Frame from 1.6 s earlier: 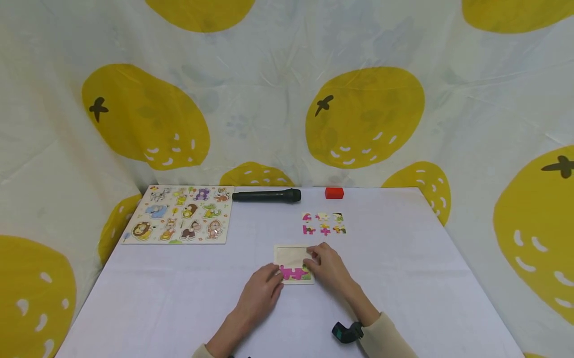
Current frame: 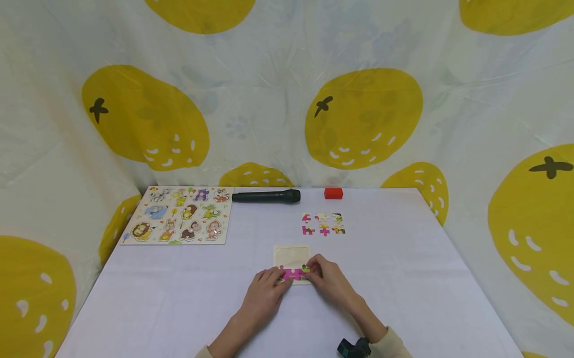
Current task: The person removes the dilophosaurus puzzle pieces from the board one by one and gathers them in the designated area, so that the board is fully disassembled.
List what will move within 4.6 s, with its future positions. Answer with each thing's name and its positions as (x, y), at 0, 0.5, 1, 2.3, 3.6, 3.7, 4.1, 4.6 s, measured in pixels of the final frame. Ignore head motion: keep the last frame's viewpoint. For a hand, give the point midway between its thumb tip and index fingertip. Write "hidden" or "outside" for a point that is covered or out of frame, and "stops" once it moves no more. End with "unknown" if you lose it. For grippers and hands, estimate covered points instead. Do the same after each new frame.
green and yellow corner puzzle piece: (307, 271) (314, 258) (337, 244) (342, 240) stops
right hand: (312, 274) (323, 258) (345, 242) (353, 240) (305, 270) (302, 273) stops

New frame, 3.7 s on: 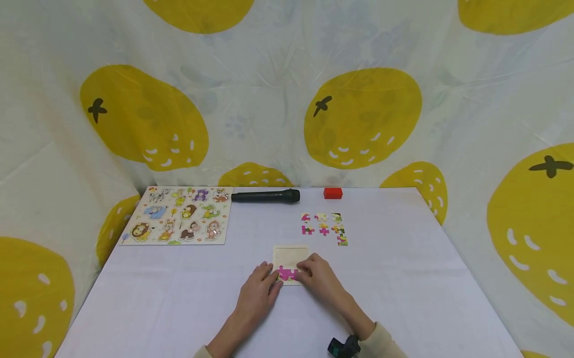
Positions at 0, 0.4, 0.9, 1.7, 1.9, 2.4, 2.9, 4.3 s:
pink edge puzzle piece: (294, 275) (295, 275) (295, 274) (299, 263) (305, 258) (321, 245) (325, 243) hidden
right hand: (302, 273) (299, 278) (301, 275) (310, 265) (316, 257) (333, 244) (338, 243) (316, 248)

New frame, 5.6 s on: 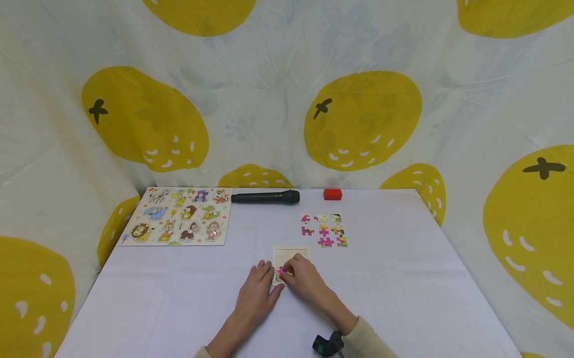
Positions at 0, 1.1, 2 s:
pink and green corner puzzle piece: (282, 273) (293, 261) (309, 240)
right hand: (287, 276) (299, 258) (316, 238)

